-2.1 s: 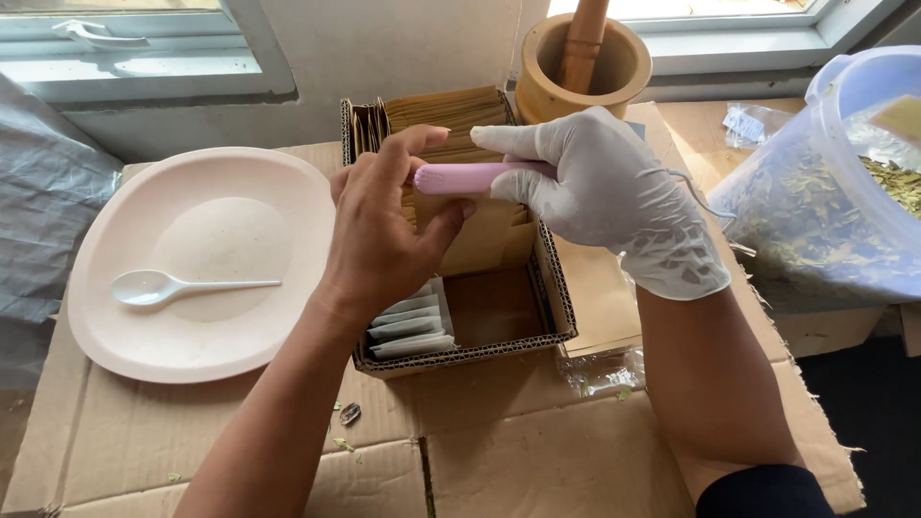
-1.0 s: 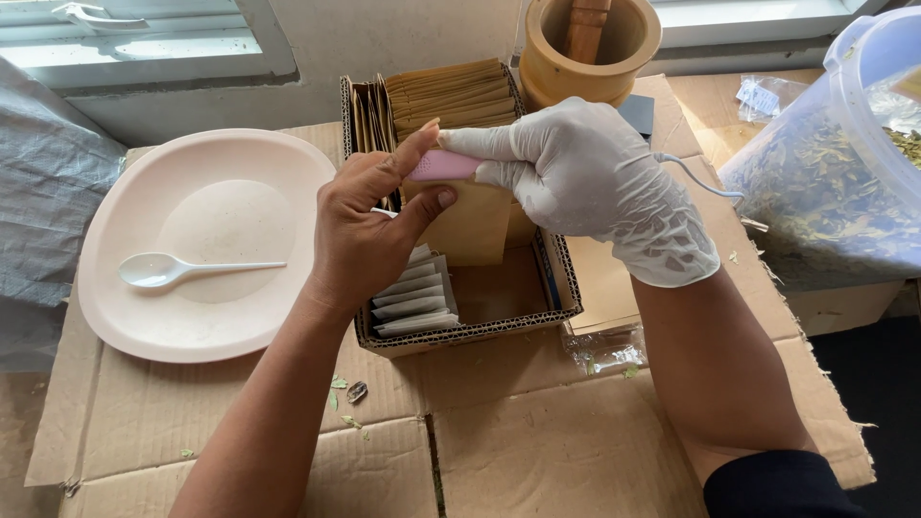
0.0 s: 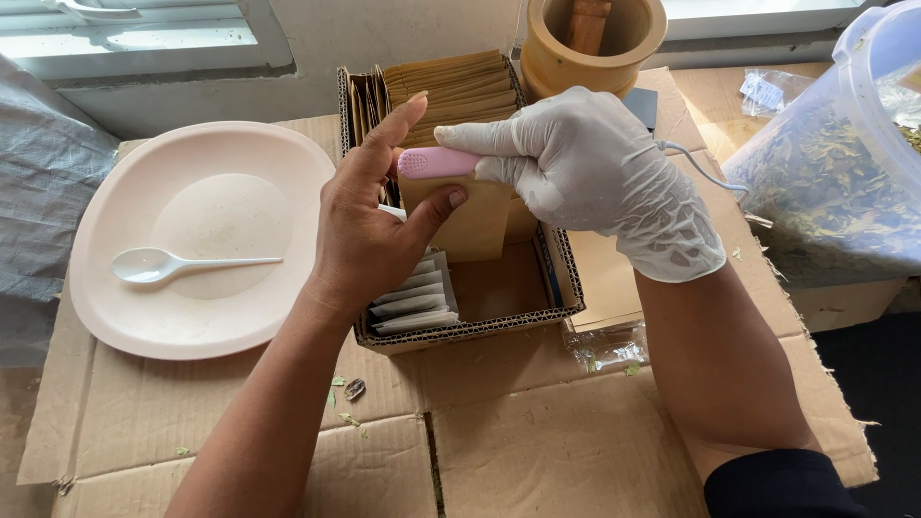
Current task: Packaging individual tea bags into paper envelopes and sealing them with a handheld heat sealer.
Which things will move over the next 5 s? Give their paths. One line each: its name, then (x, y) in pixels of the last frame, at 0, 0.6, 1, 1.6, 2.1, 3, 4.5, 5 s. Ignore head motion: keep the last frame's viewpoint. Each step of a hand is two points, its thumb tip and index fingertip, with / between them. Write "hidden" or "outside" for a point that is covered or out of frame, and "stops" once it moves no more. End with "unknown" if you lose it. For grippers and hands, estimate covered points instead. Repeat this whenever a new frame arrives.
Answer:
left hand: (462, 191)/(417, 103) (470, 194)/(420, 176) (462, 188)/(426, 178) (460, 186)/(427, 176) (460, 187)/(424, 177) (458, 188)/(429, 171) (470, 196)/(403, 194) (446, 189)/(439, 161)

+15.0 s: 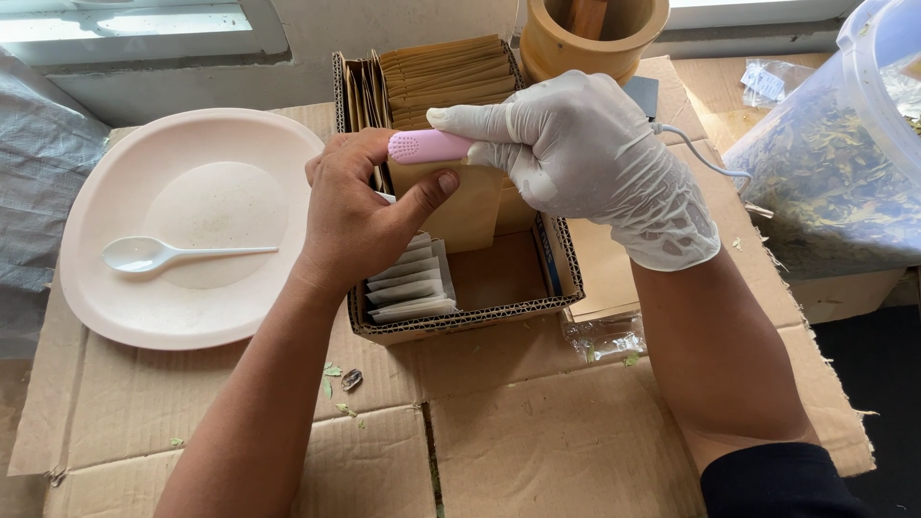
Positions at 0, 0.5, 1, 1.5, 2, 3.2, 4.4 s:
pink handheld heat sealer: (455, 147) (454, 147) (458, 146) (474, 152) (479, 153) (565, 146) (702, 189)
brown paper envelope: (456, 209) (455, 207) (458, 207) (475, 211) (479, 211) (486, 183) (486, 183)
left hand: (454, 178)/(440, 150) (453, 178)/(439, 149) (452, 178)/(438, 147) (451, 176)/(423, 137) (448, 178)/(424, 139) (495, 171)/(481, 111) (630, 212)/(626, 166)
right hand: (476, 148)/(438, 112) (474, 149)/(437, 113) (479, 145)/(440, 112) (494, 147)/(457, 119) (498, 151)/(464, 123) (555, 176)/(539, 102) (673, 201)/(684, 163)

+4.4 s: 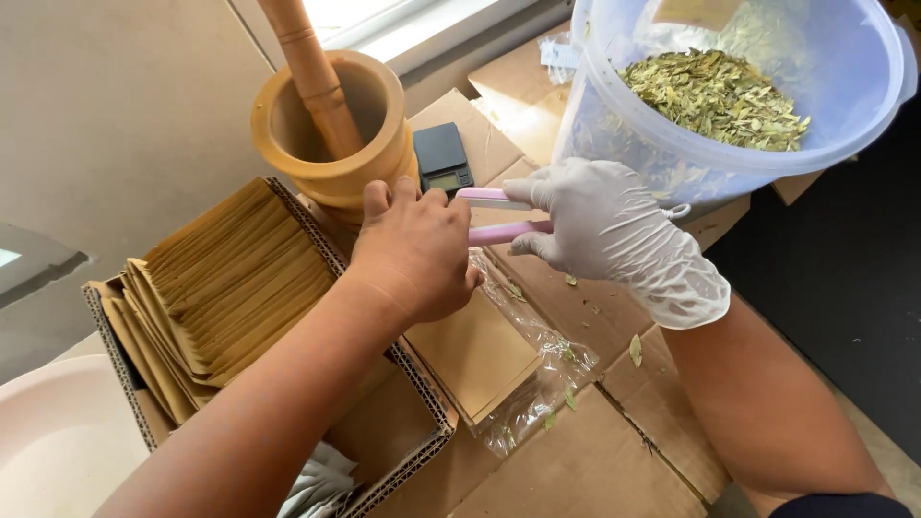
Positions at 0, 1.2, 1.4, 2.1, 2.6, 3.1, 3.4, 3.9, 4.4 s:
pink handheld heat sealer: (530, 222) (488, 221) (492, 233) (512, 235) (526, 233) (528, 235) (541, 231) (422, 486) (422, 486)
left hand: (476, 274)/(454, 227) (473, 287)/(455, 229) (477, 284)/(464, 228) (481, 283)/(468, 234) (479, 275)/(471, 227) (475, 278)/(470, 239) (480, 278)/(472, 230) (427, 300)/(400, 220) (223, 444)/(187, 364)
right hand: (511, 242)/(504, 201) (487, 251)/(495, 195) (487, 249)/(497, 194) (504, 254)/(496, 196) (493, 244)/(485, 178) (518, 258)/(519, 216) (513, 253)/(515, 212) (455, 272)/(408, 232) (308, 341)/(248, 326)

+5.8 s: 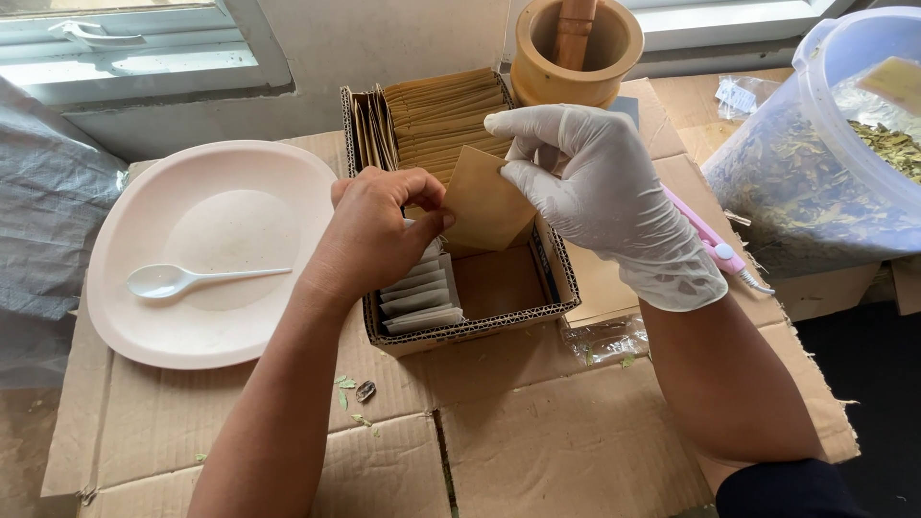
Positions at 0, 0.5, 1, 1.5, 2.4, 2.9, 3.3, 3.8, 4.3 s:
brown paper envelope: (486, 201) (487, 214) (474, 212) (475, 213) (472, 227) (473, 233) (478, 232) stops
left hand: (449, 217)/(445, 215) (445, 211)/(448, 217) (424, 201)/(429, 205) (424, 211)/(426, 211) (443, 217)/(457, 209) (449, 225)/(450, 224) (454, 223)/(450, 226) (435, 221)/(435, 217) (431, 230)/(427, 221)
right hand: (506, 162)/(486, 124) (517, 198)/(482, 151) (510, 203)/(463, 154) (510, 200)/(463, 149) (504, 237)/(487, 182) (508, 238)/(463, 141) (517, 235)/(484, 137) (515, 234)/(497, 143) (504, 217)/(496, 167)

